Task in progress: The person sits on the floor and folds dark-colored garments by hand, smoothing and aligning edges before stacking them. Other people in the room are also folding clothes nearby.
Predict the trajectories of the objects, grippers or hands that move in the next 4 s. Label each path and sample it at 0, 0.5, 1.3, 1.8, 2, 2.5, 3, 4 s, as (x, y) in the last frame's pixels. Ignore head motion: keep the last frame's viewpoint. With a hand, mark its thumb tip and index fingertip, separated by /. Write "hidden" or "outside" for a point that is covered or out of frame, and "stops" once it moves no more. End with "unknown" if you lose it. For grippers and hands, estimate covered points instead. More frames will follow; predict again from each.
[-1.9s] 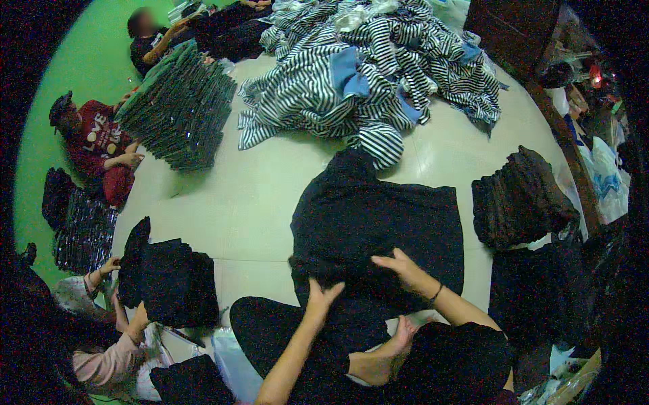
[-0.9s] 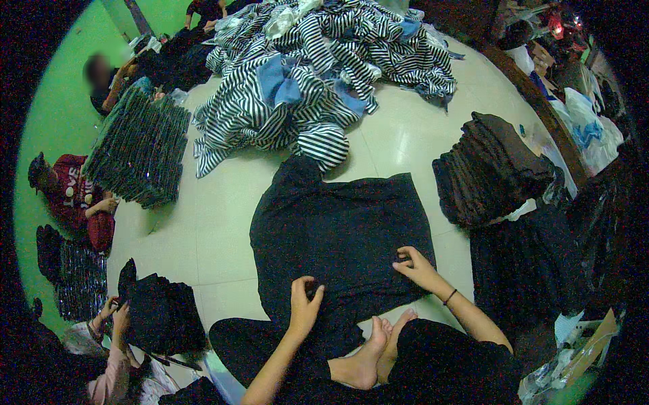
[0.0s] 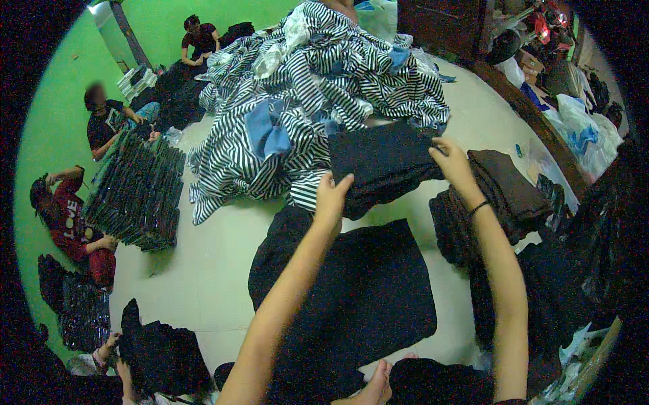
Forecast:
black garment: (385, 167) (376, 178) stops
black garment: (345, 294) (345, 294) (329, 269) (335, 263) (335, 263) (335, 263) (335, 263) (336, 275)
striped garments with blue trim: (264, 162) (264, 162) (264, 162) (264, 162) (264, 162) (266, 169) (243, 164) (239, 155)
left hand: (351, 179)/(339, 175) (372, 348)/(370, 331) (352, 343)/(348, 330) (317, 253)/(307, 227) (315, 203)/(309, 169) (291, 191)/(294, 172) (245, 159)/(242, 154) (363, 355)/(361, 338)
right hand: (427, 154)/(433, 143) (381, 301)/(376, 280) (370, 335)/(358, 326) (372, 270)/(368, 247) (369, 238)/(373, 210) (362, 224)/(363, 200) (374, 233)/(370, 212) (372, 230)/(372, 213)

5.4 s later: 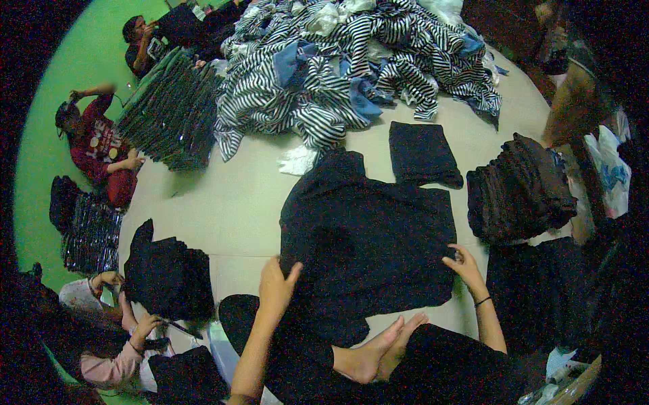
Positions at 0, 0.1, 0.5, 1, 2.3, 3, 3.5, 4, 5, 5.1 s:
black garment: (363, 248) (366, 246) (366, 246) (372, 240) (383, 244) (361, 253) (335, 278) (321, 269) (344, 256) (358, 257)
left hand: (297, 273)/(283, 262) (303, 279)/(288, 271) (287, 289)/(279, 285) (324, 192)/(320, 178) (373, 279)/(377, 260) (356, 295)/(351, 287) (310, 293)/(300, 289) (306, 290)/(290, 286) (325, 273)/(323, 258) (334, 250)/(335, 229)
right hand: (447, 259)/(449, 252) (443, 259)/(449, 257) (448, 270)/(454, 269) (441, 220)/(440, 209) (443, 249)/(449, 233) (373, 223)/(382, 219) (325, 253)/(319, 234) (316, 239)/(312, 223) (372, 248)/(360, 242) (405, 228)/(391, 220)

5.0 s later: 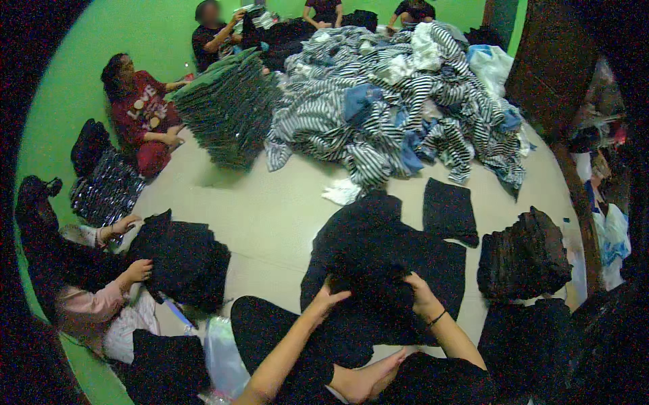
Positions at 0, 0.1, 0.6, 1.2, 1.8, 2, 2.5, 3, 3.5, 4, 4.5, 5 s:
black garment: (370, 281) (386, 283) (406, 273) (433, 262) (452, 207) stops
black garment: (406, 243) (406, 243) (406, 243) (406, 243) (406, 243) (406, 243) (406, 243) (393, 276) (389, 279) (386, 283) (391, 279) (391, 281)
left hand: (348, 294)/(346, 281) (365, 274)/(368, 256) (362, 302)/(367, 289) (396, 251)/(386, 254) (426, 223)/(418, 205) (428, 238)/(440, 223) (397, 323)/(403, 317) (384, 342)/(388, 332) (374, 332)/(378, 324) (312, 287)/(313, 276) (305, 293)/(299, 290) (321, 267)/(314, 258)
right hand: (395, 280)/(385, 272) (428, 267)/(417, 258) (431, 314)/(431, 305) (464, 264)/(461, 260) (476, 228)/(481, 216) (454, 238)/(458, 221) (426, 296)/(426, 289) (398, 342)/(398, 338) (432, 327)/(431, 321) (457, 312)/(459, 306) (456, 303)/(461, 306) (455, 271)/(463, 259)

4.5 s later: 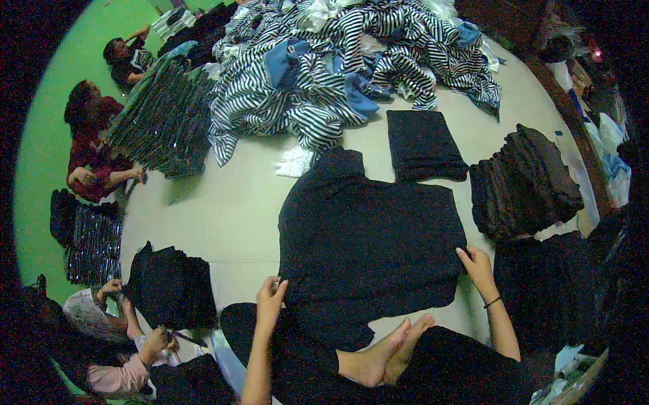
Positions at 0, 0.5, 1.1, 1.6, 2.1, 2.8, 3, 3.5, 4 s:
black garment: (367, 248) (366, 252) (370, 254) (365, 253) (370, 254) (373, 255) (364, 257) (344, 271) (345, 274)
left hand: (286, 283)/(281, 281) (296, 250)/(288, 242) (310, 186)/(303, 180) (295, 254)/(292, 250) (326, 258)/(323, 237) (448, 289)/(448, 281) (407, 300)/(405, 291) (307, 308)/(292, 305) (333, 292)/(326, 279)
right hand: (456, 253)/(462, 254) (446, 216)/(452, 201) (446, 205)/(446, 195) (457, 245)/(449, 242) (448, 253)/(445, 244) (448, 239)/(458, 231) (405, 228)/(414, 215) (315, 297)/(314, 263) (334, 297)/(331, 286)

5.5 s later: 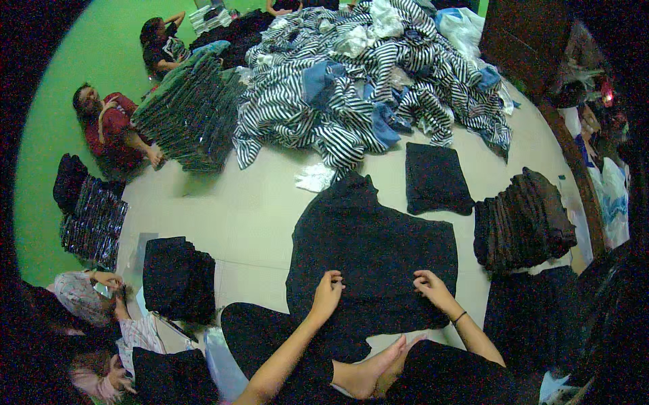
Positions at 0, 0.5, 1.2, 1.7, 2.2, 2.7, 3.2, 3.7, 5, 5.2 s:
black garment: (375, 278) (379, 277) (378, 272) (383, 267) (448, 141) (434, 174) stops
black garment: (345, 218) (345, 218) (345, 218) (345, 218) (345, 218) (345, 218) (382, 259) (379, 260) (372, 269) (372, 269)
left hand: (341, 284)/(340, 274) (359, 276)/(345, 274) (341, 276)/(333, 273) (355, 264)/(339, 261) (415, 138)/(413, 138) (409, 249)/(414, 230) (391, 327)/(395, 310) (385, 330)/(387, 323) (308, 312)/(307, 296) (315, 280)/(298, 272)
right hand: (415, 287)/(414, 275) (400, 280)/(410, 268) (400, 288)/(414, 277) (407, 279)/(415, 276) (480, 145)/(480, 146) (459, 200)/(463, 185) (447, 213)/(444, 199) (397, 329)/(398, 320) (452, 301)/(447, 289) (442, 279)/(451, 264)

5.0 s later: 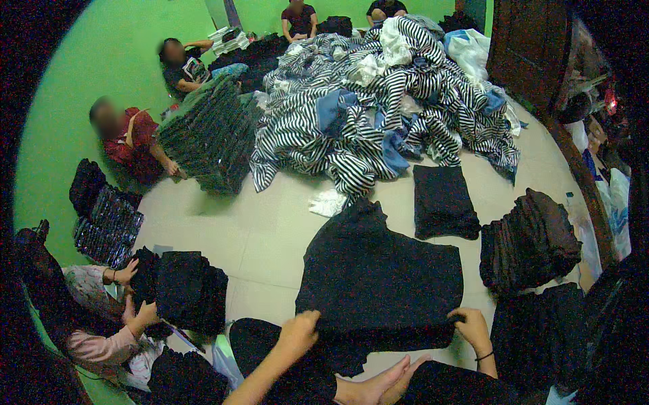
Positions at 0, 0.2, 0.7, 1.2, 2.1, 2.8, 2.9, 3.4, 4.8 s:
left hand: (315, 330)/(315, 314) (324, 300)/(308, 292) (311, 307)/(306, 305) (302, 315)/(293, 305) (352, 217)/(348, 210) (328, 290)/(328, 282) (338, 288)/(339, 273) (350, 302)/(350, 283) (304, 307)/(301, 296)
right hand: (457, 323)/(452, 311) (448, 301)/(458, 287) (451, 302)/(455, 301) (450, 316)/(458, 312) (448, 264)/(448, 255) (451, 303)/(448, 287) (446, 302)/(447, 283) (449, 301)/(446, 292) (452, 312)/(452, 306)

